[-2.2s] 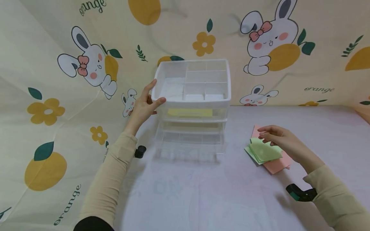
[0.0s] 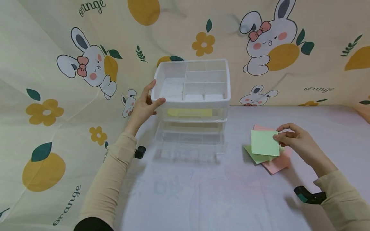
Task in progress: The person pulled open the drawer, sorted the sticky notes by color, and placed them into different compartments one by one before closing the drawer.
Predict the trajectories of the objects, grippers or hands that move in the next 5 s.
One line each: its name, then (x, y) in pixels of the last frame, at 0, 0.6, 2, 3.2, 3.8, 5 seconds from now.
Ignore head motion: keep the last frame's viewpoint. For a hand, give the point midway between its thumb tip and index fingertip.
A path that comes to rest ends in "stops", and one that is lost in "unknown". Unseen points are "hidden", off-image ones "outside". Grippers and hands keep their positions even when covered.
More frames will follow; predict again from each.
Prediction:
green sticky note pad: (265, 143) (253, 135) (192, 125) (175, 137) stops
right hand: (278, 134) (267, 125) (209, 120) (188, 129) (188, 130) (202, 125)

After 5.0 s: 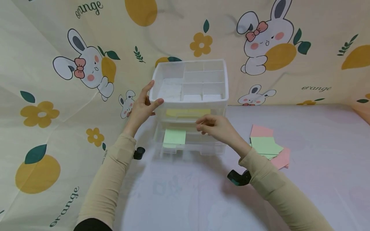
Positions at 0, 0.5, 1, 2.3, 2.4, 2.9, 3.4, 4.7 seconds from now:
green sticky note pad: (264, 145) (264, 145) (264, 145) (265, 146) (264, 146) (265, 145) (266, 141) (236, 124)
right hand: (200, 126) (226, 122) (255, 125) (273, 140) (273, 140) (276, 136) (279, 131) (252, 116)

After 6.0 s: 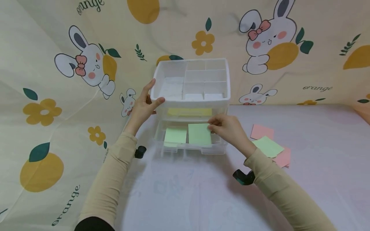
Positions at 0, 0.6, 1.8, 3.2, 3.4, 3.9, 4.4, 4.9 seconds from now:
right hand: (211, 126) (211, 131) (211, 127) (265, 135) (267, 140) (268, 142) (270, 142) (273, 140)

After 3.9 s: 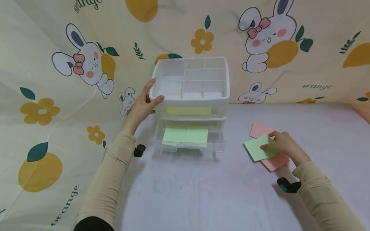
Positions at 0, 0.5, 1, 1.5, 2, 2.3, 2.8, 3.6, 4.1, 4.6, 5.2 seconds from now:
green sticky note pad: (264, 146) (265, 146) (265, 146) (267, 145) (274, 138) (275, 133) (268, 130) (248, 125) (235, 121) (212, 118) (186, 122)
right hand: (268, 141) (270, 141) (273, 139) (275, 136) (284, 127) (285, 123) (280, 121) (262, 117) (248, 114) (227, 114) (201, 121)

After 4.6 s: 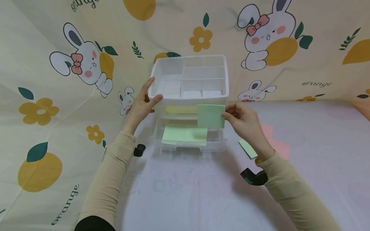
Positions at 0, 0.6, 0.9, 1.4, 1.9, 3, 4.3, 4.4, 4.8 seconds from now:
green sticky note pad: (211, 116) (185, 121) (177, 124) (174, 131) stops
right hand: (226, 113) (200, 119) (192, 122) (188, 128) (187, 134) (188, 127) (248, 121) (251, 124) (256, 133)

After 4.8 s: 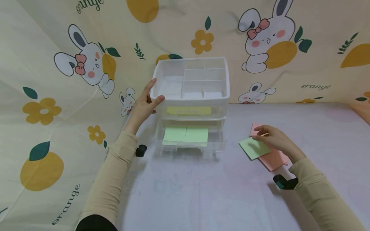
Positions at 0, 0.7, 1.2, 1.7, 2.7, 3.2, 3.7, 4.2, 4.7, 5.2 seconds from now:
green sticky note pad: (255, 148) (254, 146) (255, 144) (255, 137) (231, 118) (205, 123) (198, 132) (197, 134) stops
right hand: (256, 134) (259, 137) (263, 134) (267, 126) (248, 111) (220, 115) (211, 122) (209, 126) (207, 127) (202, 139)

